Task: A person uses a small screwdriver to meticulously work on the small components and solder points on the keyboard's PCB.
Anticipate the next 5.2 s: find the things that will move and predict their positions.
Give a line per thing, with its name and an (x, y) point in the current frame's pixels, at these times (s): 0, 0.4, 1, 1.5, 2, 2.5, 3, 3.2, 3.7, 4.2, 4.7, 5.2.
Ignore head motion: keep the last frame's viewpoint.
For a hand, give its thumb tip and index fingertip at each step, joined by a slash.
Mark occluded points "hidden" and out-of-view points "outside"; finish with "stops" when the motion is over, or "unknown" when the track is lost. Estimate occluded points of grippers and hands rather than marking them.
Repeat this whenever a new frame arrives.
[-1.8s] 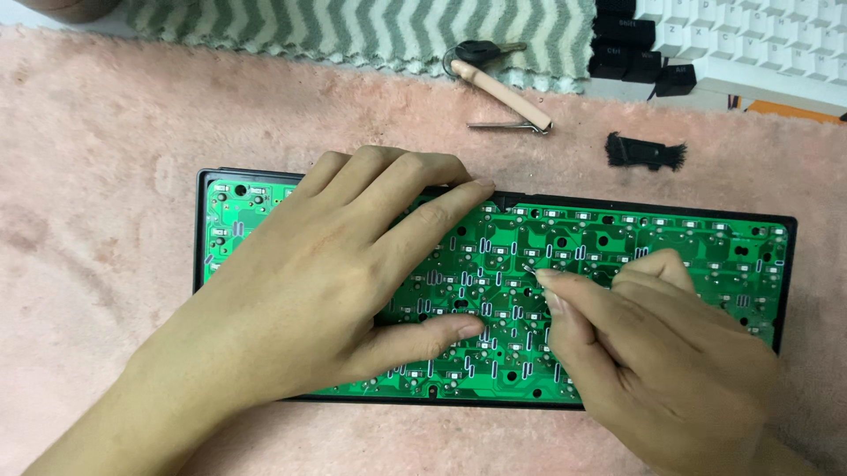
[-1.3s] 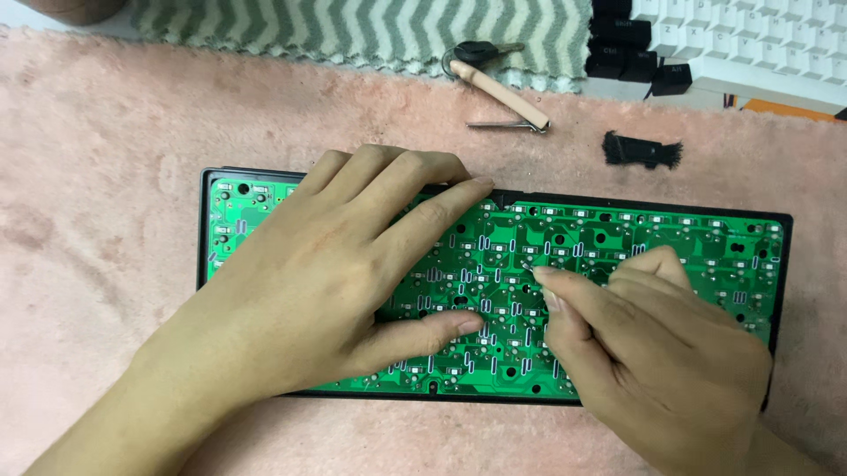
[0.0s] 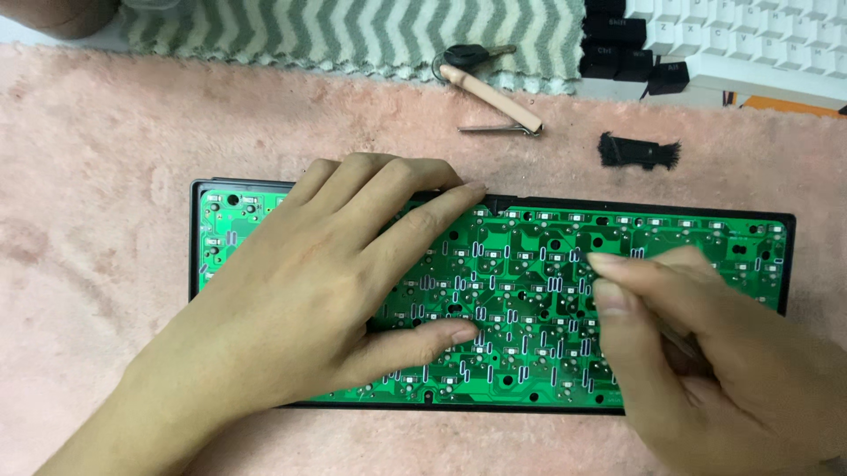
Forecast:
small silver screwdriver: (675, 340) (622, 343) (590, 340) (590, 335) (589, 332) (593, 337) (594, 338) (592, 337) (592, 338) (633, 227) (672, 126) (776, 227)
frayed black fabric scrap: (638, 152) (638, 152) (638, 152) (638, 152) (638, 152) (638, 152) (638, 152) (638, 152) (638, 152) (638, 152) (630, 135) (676, 222)
green keyboard circuit board in black frame: (490, 301) (490, 301) (490, 301) (490, 301) (490, 301) (490, 301) (490, 301) (490, 301) (490, 301) (490, 301) (505, 300) (557, 353)
left hand: (484, 338)/(478, 189) (481, 336)/(479, 188) (481, 338)/(478, 189) (481, 340)/(477, 190) (476, 341)/(474, 188) (474, 337)/(472, 189) (478, 338)/(474, 191) (477, 338)/(474, 190) (479, 337)/(476, 188) (465, 457)/(485, 178) (434, 432)/(486, 239) outside/(477, 330)
right hand: (608, 313)/(588, 244) (578, 318)/(549, 273) (563, 284)/(542, 282) (565, 281)/(545, 283) (561, 277)/(541, 279) (562, 284)/(542, 285) (570, 287)/(545, 284) (570, 285)/(543, 288) (573, 282)/(545, 287) (702, 248)/(682, 197) (634, 164)/(618, 112) (701, 236)/(671, 195)

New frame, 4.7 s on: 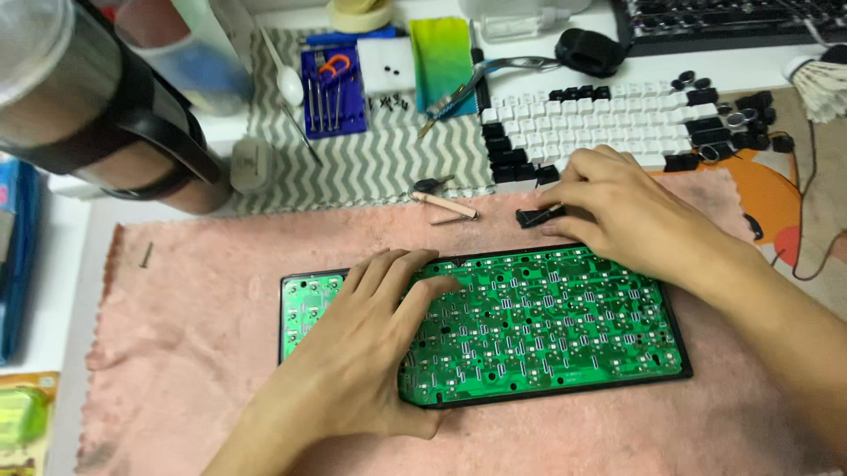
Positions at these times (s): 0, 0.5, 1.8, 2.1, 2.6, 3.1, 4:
small silver screwdriver: (559, 208) (588, 248) (534, 327) (581, 223) (627, 197) (633, 271) hidden
frayed black fabric scrap: (536, 217) (539, 254) hidden (521, 235) (549, 217) stops
green keyboard circuit board in black frame: (479, 328) (511, 347) (508, 364) (496, 359) (506, 339) (498, 333) (497, 331)
left hand: (448, 432)/(453, 285) (444, 452)/(453, 333) outside/(454, 339) outside/(464, 338) (484, 451)/(515, 313) outside/(485, 384) (570, 433)/(562, 432)
right hand: (546, 233)/(527, 205) (558, 260)/(535, 242) (529, 308)/(501, 324) (534, 231)/(521, 223) (583, 218)/(569, 164) (616, 282)/(598, 267) (567, 459)/outside

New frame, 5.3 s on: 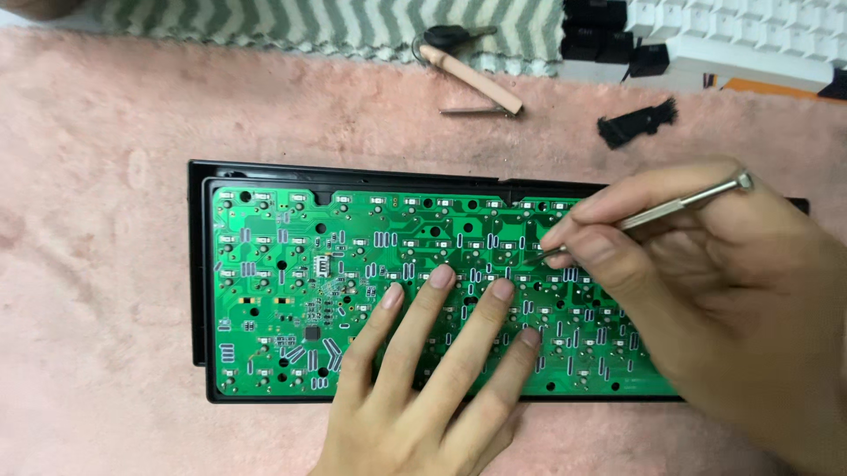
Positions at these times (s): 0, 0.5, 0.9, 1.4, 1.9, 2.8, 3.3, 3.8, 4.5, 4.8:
small silver screwdriver: (644, 217) (624, 231) (619, 230) (603, 223) (590, 224) (602, 220) (601, 220) (598, 224) (581, 232) (604, 216)
left hand: (524, 397)/(535, 339) (515, 365)/(534, 336) (507, 371)/(532, 330) (507, 371)/(529, 330) (510, 369)/(529, 331) (507, 380)/(528, 333) stops
right hand: (580, 235)/(585, 217) (558, 238)/(576, 225) (563, 235)/(572, 227) (551, 226)/(555, 224) (536, 225)/(545, 230) (547, 227)/(549, 231) (545, 225)/(549, 230) (546, 223)/(551, 232) (531, 228)/(529, 238) (542, 223)/(543, 233)

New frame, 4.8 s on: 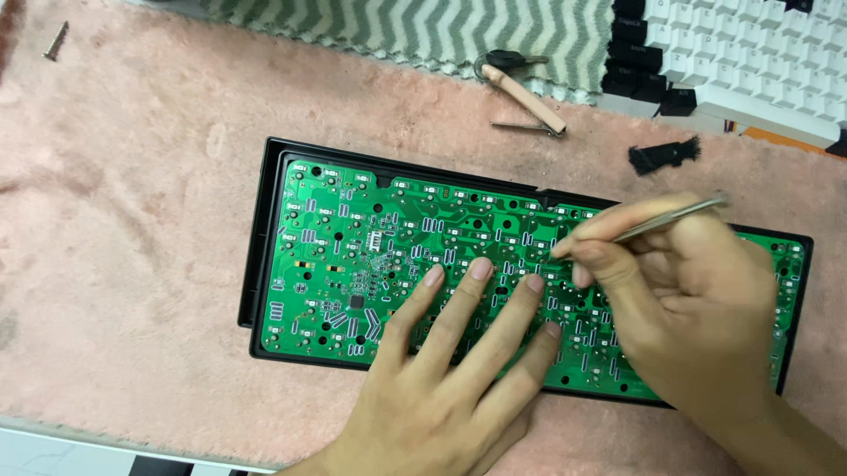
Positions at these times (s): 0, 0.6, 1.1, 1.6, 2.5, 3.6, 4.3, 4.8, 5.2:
small silver screwdriver: (635, 231) (634, 240) (627, 237) (614, 235) (644, 199) (623, 227) (606, 227) stops
right hand: (578, 232)/(577, 242) (583, 239)/(584, 247) (574, 236)/(579, 241) (565, 242)/(573, 254) (589, 224)/(726, 106) (578, 230)/(651, 183) (566, 228)/(632, 187) stops

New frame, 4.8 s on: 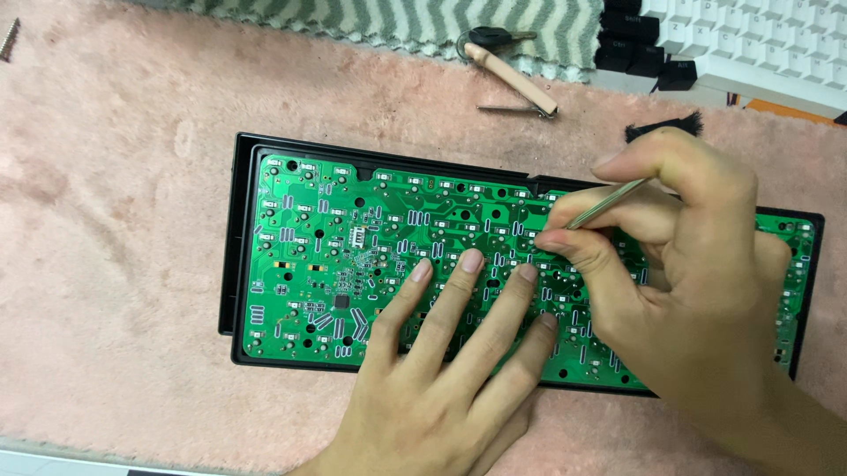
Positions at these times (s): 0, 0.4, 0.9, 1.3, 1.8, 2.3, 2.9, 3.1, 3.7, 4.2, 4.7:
small silver screwdriver: (596, 209) (595, 209) (594, 209) (591, 208) (761, 216) (707, 271) (626, 296) (609, 308) (607, 309) (613, 312) (614, 311)
green keyboard circuit board in black frame: (520, 279) (520, 279) (520, 279) (520, 279) (520, 279) (538, 283) (528, 279) stops
left hand: (531, 364)/(549, 325) (531, 366)/(548, 323) (532, 364)/(547, 324) (533, 367)/(547, 322) (536, 376)/(558, 323) (519, 287)/(512, 194) (514, 278)/(511, 184) stops
right hand: (562, 212)/(619, 168) (560, 212)/(623, 166) (562, 213)/(621, 165) (561, 211)/(621, 162) (687, 182)/(743, 220) (620, 258)/(634, 225) (572, 262)/(565, 259) (559, 266)/(538, 263) (588, 269)/(558, 288) (594, 277)/(575, 295) (578, 292)/(564, 288)

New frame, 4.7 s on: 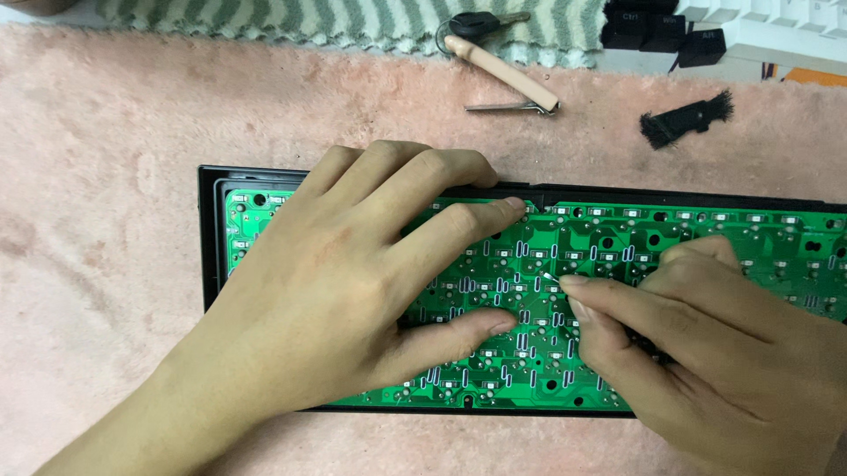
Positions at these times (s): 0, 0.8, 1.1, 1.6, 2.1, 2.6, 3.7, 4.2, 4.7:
small silver screwdriver: (633, 336) (627, 337) (628, 337) (631, 343) (626, 343) (618, 341) stops
right hand: (591, 312)/(575, 309) (583, 299)/(583, 319) (631, 286)/(597, 312) (602, 317)/(591, 312) (612, 308)/(598, 300) (587, 336)/(584, 312) (592, 325)/(586, 309) (602, 320)/(584, 301) (613, 313)/(587, 297)

